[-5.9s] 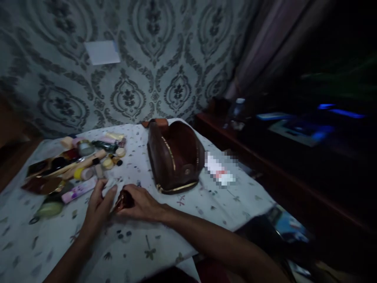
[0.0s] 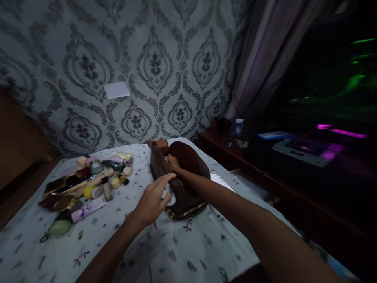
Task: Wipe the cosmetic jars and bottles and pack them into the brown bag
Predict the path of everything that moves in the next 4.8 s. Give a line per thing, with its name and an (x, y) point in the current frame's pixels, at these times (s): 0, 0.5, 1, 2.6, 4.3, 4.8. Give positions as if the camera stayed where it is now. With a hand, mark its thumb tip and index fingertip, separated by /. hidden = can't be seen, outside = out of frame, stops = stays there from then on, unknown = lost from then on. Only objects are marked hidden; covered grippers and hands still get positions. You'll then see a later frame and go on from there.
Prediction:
white wipe: (168, 195) (169, 194) (122, 165) hidden hidden hidden
frosted jar with gold lid: (96, 167) (96, 167) (96, 167) (98, 168) (133, 207) (133, 208)
left hand: (169, 189)/(178, 176) (169, 190)/(177, 175) (123, 166)/(125, 156) (101, 166)/(99, 165) unknown
right hand: (161, 158)/(163, 154) (161, 156)/(162, 154) (165, 145)/(163, 141) (124, 213)/(125, 199) (129, 215)/(128, 199) (130, 216)/(129, 199)

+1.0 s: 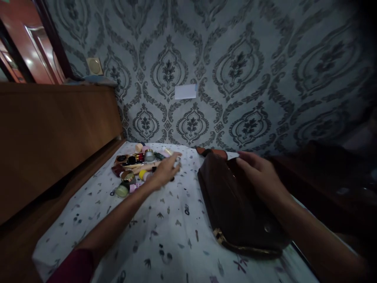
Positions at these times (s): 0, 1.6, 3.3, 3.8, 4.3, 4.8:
frosted jar with gold lid: (150, 156) (154, 157) (177, 207) stops
left hand: (177, 164)/(181, 155) (157, 157)/(156, 155) unknown
right hand: (235, 158)/(231, 152) (170, 208)/(172, 196) (173, 212)/(174, 196) stops

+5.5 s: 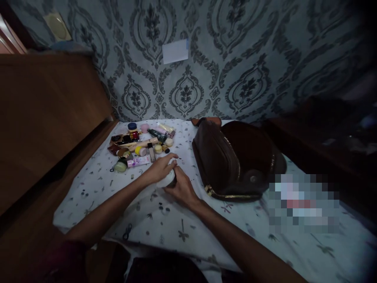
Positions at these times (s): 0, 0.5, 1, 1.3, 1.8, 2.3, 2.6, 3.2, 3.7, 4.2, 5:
white wipe: (167, 178) (167, 177) (168, 185) (171, 185) (157, 177) (168, 182) (160, 175) (159, 179) (156, 179) (154, 181) (153, 167)
left hand: (177, 163)/(180, 161) (172, 177)/(166, 161) (174, 181)/(172, 167) (175, 176)/(173, 169) (158, 166)/(160, 166) (172, 174)/(171, 170) (165, 164)/(161, 172) (170, 180)/(165, 167) (168, 184)/(165, 167) (165, 188)/(168, 167) (155, 155)/(156, 158)
right hand: (165, 184)/(167, 167) (167, 179)/(167, 168) (171, 181)/(168, 170) (174, 179)/(171, 171) (166, 181)/(170, 168) (166, 184)/(167, 172) (163, 184)/(166, 170) (163, 184)/(165, 167) (163, 186)/(163, 166) (163, 187)/(165, 164) (168, 177)/(165, 166)

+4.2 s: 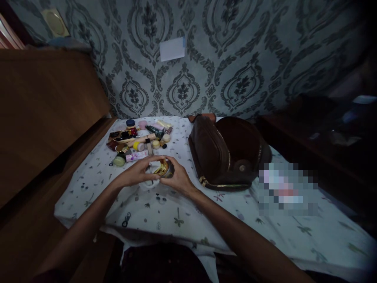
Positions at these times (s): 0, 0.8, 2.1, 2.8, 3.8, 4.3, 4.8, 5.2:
white wipe: (152, 171) (151, 159) (153, 162) (153, 165) (148, 166) (152, 165) (148, 172) (154, 158)
frosted jar with gold lid: (166, 168) (166, 163) (163, 164) (163, 165) (157, 169) (159, 165) (158, 166) (164, 160)
left hand: (162, 177)/(165, 159) (152, 147)/(154, 151) (154, 150)/(153, 160) (159, 153)/(158, 157) (158, 157)/(156, 161) (157, 155)/(158, 160) (156, 153)/(159, 156) (157, 157)/(162, 148)
right hand: (160, 178)/(162, 157) (165, 167)/(162, 158) (161, 171)/(163, 159) (158, 172)/(164, 156) (159, 177)/(158, 163) (158, 174)/(163, 157) (158, 176)/(160, 160) (164, 163)/(166, 158)

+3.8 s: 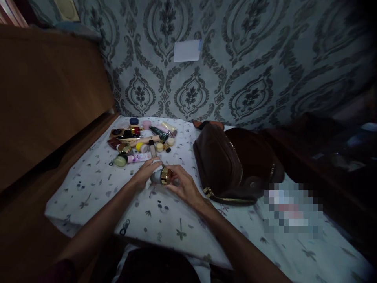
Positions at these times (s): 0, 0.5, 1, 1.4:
white wipe: (153, 171) (158, 170) (153, 177) (161, 163)
frosted jar with gold lid: (162, 175) (165, 171) (164, 172) (170, 166)
left hand: (164, 163)/(161, 166) (164, 160)/(164, 165) (163, 158)/(165, 161) (166, 164)/(169, 153)
right hand: (164, 184)/(164, 169) (163, 180)/(168, 163) (164, 184)/(167, 166) (172, 170)/(172, 164)

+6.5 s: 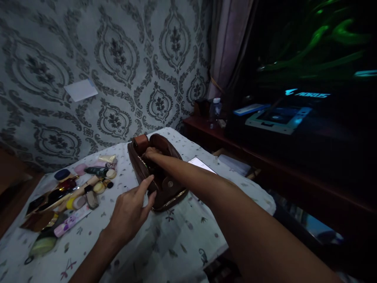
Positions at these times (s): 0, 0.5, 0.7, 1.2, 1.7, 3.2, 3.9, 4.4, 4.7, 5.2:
frosted jar with gold lid: (51, 221) (51, 221) (51, 221) (51, 221) (51, 221) (51, 221) (51, 221) (45, 220) (66, 224) (99, 219)
left hand: (152, 191)/(154, 177) (151, 193)/(153, 177) (150, 197)/(150, 176) (124, 221)/(125, 202) (117, 231)/(120, 223) (44, 171)/(48, 172) (46, 188)/(49, 189) (52, 213)/(50, 212) (62, 219)/(72, 210) (51, 242)/(37, 239)

